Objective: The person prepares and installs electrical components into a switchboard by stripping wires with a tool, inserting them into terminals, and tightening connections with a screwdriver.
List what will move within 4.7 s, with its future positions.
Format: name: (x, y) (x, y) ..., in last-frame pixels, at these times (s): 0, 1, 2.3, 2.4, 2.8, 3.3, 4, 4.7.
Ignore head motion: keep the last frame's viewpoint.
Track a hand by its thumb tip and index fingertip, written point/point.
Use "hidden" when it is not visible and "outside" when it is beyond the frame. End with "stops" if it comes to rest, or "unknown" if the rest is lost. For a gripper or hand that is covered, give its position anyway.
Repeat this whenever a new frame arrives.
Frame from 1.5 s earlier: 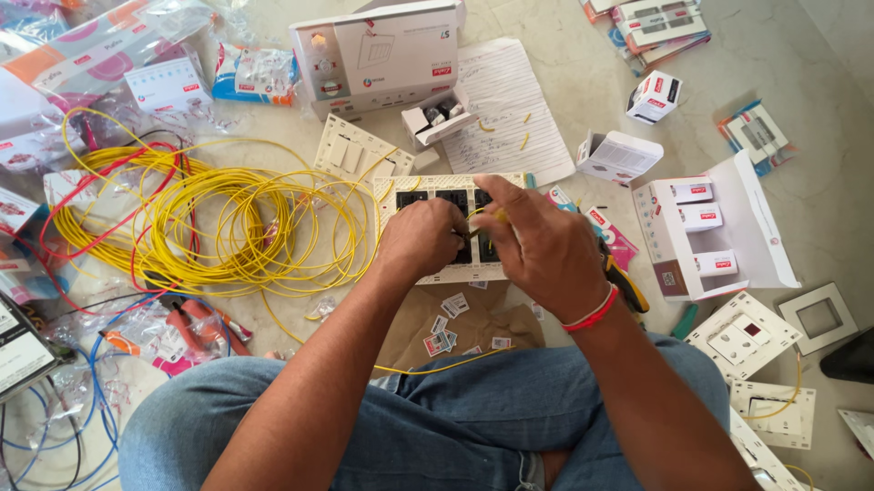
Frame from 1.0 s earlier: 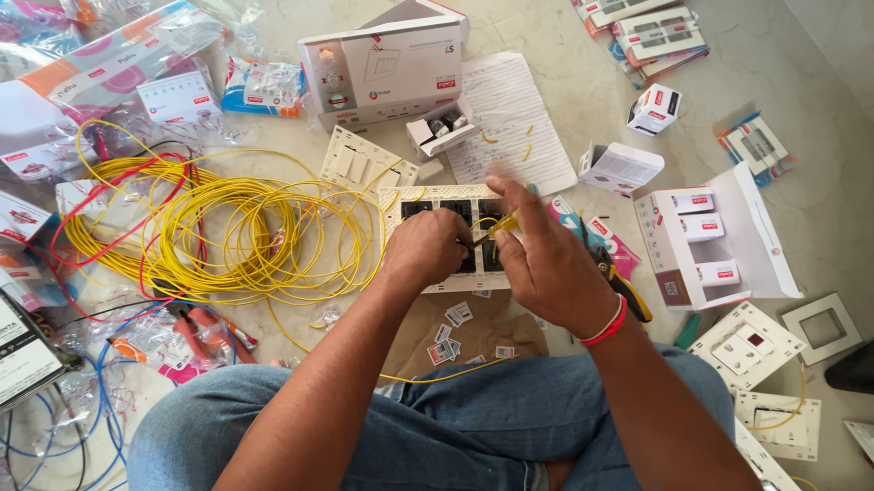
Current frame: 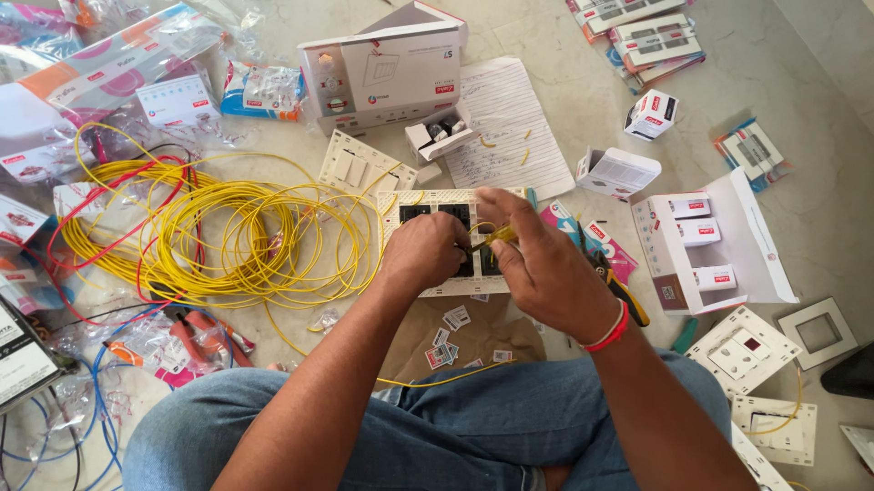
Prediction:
right hand: (484, 236)/(485, 187) (485, 236)/(485, 193) (493, 242)/(494, 215) (491, 240)/(489, 202) (491, 244)/(490, 194) (478, 238)/(479, 207) (477, 230)/(494, 216) (479, 228)/(493, 208)

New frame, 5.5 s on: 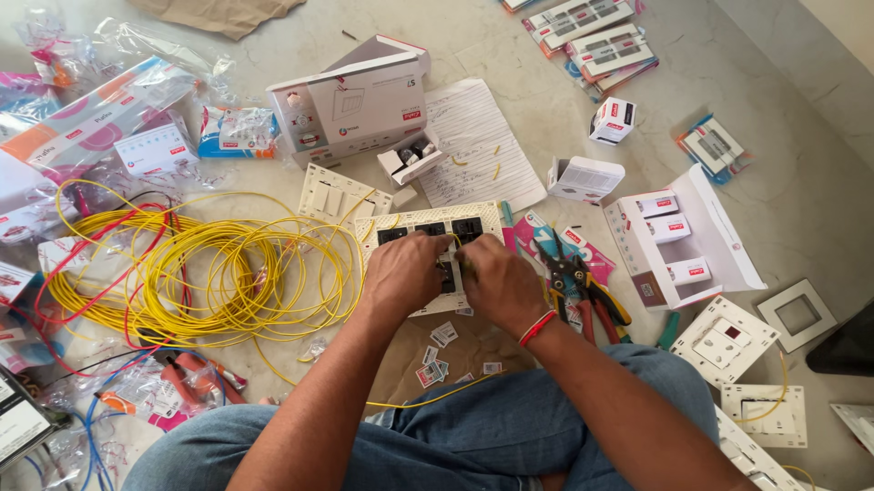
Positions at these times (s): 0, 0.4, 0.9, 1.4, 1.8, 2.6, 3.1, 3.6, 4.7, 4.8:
yellow-handled screwdriver: (462, 256) (472, 256) (470, 255) (479, 249) (537, 246) (536, 310) stops
left hand: (431, 270)/(449, 239) (439, 273)/(443, 247) (438, 276)/(440, 249) (439, 275)/(437, 258) (315, 184)/(308, 169) (358, 237)/(348, 261) (301, 246)/(295, 244) (338, 286)/(332, 274) (236, 302)/(227, 279) (188, 299)/(173, 281)
right hand: (466, 267)/(465, 252) (469, 259)/(459, 244) (468, 258)/(466, 247) (467, 249)/(478, 245) (529, 255)/(539, 242) (529, 232)/(540, 215) (464, 301)/(466, 248) stops

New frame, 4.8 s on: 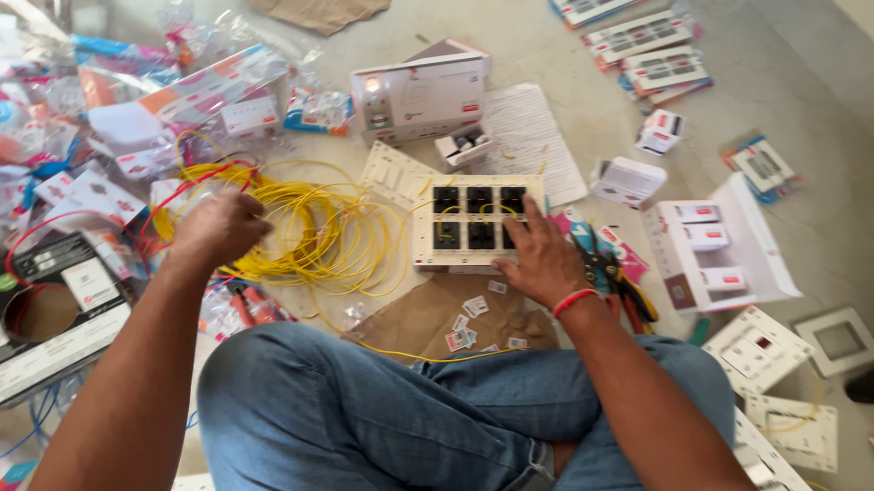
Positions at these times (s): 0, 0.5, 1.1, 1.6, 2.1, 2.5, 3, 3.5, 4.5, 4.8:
coil of yellow wire: (280, 229) (263, 222) (263, 212) (286, 208) (285, 204) (277, 210) (272, 210) (275, 213) (253, 206) (268, 206)
wire stripper with yellow and black handles: (624, 285) (624, 285) (624, 285) (624, 285) (624, 285) (624, 285) (624, 285) (594, 269) (483, 245) (479, 237)
left hand: (268, 230)/(259, 216) (321, 226)/(307, 230) (187, 151)/(194, 169) (476, 220)/(475, 217) (441, 222)/(436, 218) (432, 222)/(431, 224) (432, 221)/(429, 226) (448, 195)/(448, 199) (444, 180)/(447, 179) (468, 211)/(455, 209)
right hand: (496, 266)/(508, 217) (488, 261)/(503, 213) (492, 258)/(504, 209) (512, 230)/(517, 202) (536, 214)/(536, 213) (537, 224)/(538, 224) (548, 223)/(545, 222) (594, 287)/(626, 272) (494, 279)/(477, 250) (480, 283)/(466, 242)

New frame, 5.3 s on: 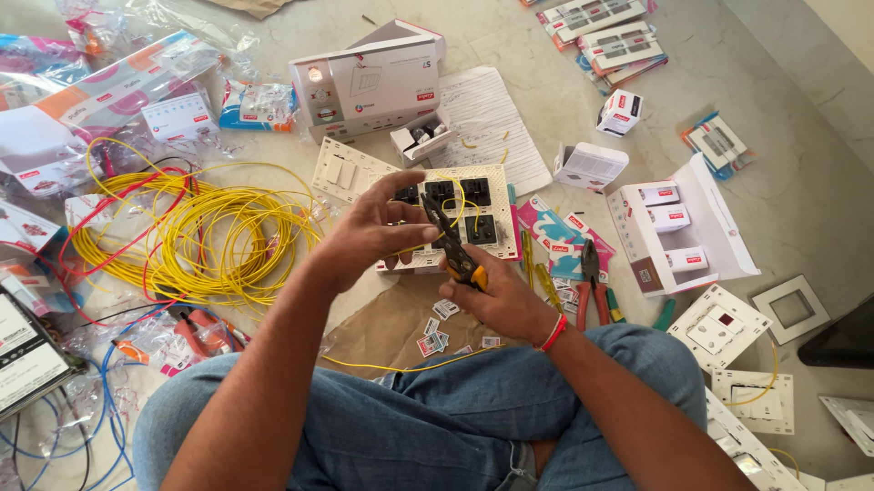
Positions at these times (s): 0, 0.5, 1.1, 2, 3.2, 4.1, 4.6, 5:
wire stripper with yellow and black handles: (456, 252) (459, 261) (481, 253) (462, 255) (471, 249) (459, 247) (459, 249) (481, 254)
left hand: (429, 236)/(421, 187) (436, 234)/(449, 230) (435, 198)/(433, 199) (432, 204)/(432, 204) (420, 196)/(410, 205) (437, 208)/(433, 209) (452, 231)/(417, 230) (326, 156)/(329, 185)
right hand: (442, 293)/(443, 272) (439, 303)/(441, 282) (465, 286)/(461, 238) (460, 287)/(458, 253) (470, 286)/(459, 253) (465, 288)/(457, 257) (471, 289)/(466, 265) (480, 283)/(464, 252)

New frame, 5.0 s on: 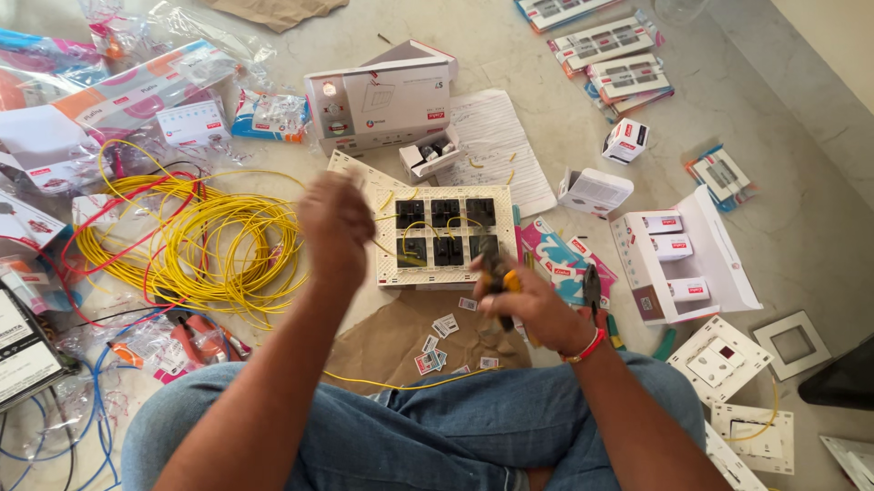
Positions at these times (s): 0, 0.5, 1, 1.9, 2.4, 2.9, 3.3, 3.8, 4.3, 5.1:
coil of yellow wire: (205, 248) (202, 252) (216, 246) (219, 245) (211, 253) (212, 252) (222, 240) (219, 246) (227, 257) (227, 257)
wire stripper with yellow and black handles: (497, 277) (462, 281) (480, 272) (482, 268) (480, 270) (489, 271) (561, 240) (560, 235) (548, 244) (527, 245)
left hand: (343, 175)/(344, 203) (323, 176)/(331, 195) (442, 219)/(433, 202) (446, 226)/(446, 222) (440, 230)/(441, 230) (466, 253)/(427, 256) (451, 224)/(432, 222) (490, 238)/(477, 217) (42, 302)/(32, 315) (110, 332)/(84, 321)
right hand: (486, 304)/(471, 273) (453, 314)/(450, 299) (466, 298)/(470, 285) (468, 299)/(470, 280) (470, 296)/(478, 278) (480, 312)/(479, 290) (536, 261)/(539, 241) (533, 259)/(540, 240) (527, 268)/(533, 250) (509, 270)/(518, 250)

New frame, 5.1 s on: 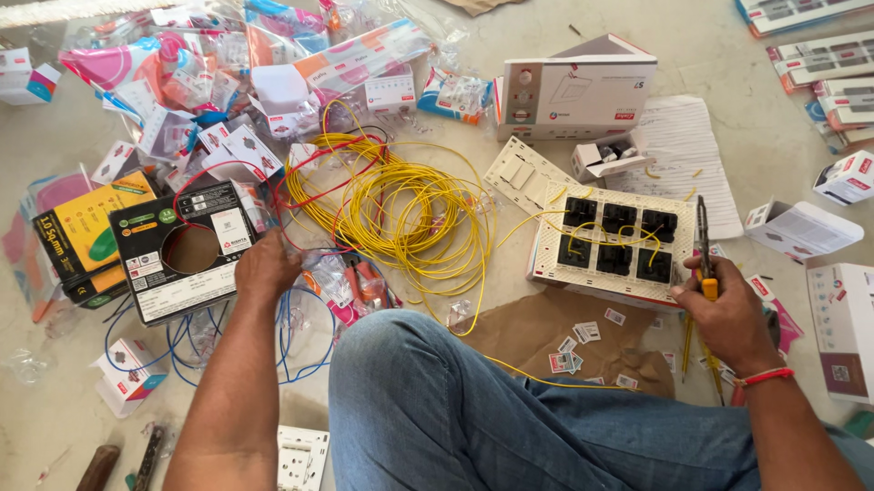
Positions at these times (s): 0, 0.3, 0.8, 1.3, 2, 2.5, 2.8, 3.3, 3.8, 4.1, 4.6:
wire stripper with yellow and black handles: (706, 266) (708, 270) (725, 273) (747, 280) (742, 278) (725, 266) (733, 253) (706, 249) (705, 250) (733, 252) (637, 293)
black wire: (307, 250) (259, 286) (163, 161) outside (511, 291) (500, 286) (459, 289) (450, 280) (448, 279) (461, 273) (489, 284)
black and white cable box: (188, 251) (186, 263) (221, 271) stops
left hand: (300, 257)/(284, 244) (289, 259)/(276, 252) outside outside (567, 203)/(560, 202) (622, 293)/(625, 260) (589, 266)/(582, 266) (561, 264)/(558, 261) (552, 263)/(547, 262) (569, 248)/(561, 250) (587, 217)/(579, 218)
right hand: (677, 288)/(691, 269) (681, 290)/(693, 270) (692, 293)/(707, 271) (716, 302)/(733, 279) (712, 314)/(710, 288) (685, 303)/(695, 274) (696, 278)/(707, 256) (692, 270)/(703, 249) (690, 271)/(701, 255) (706, 262)/(723, 240) (632, 339)/(613, 292)

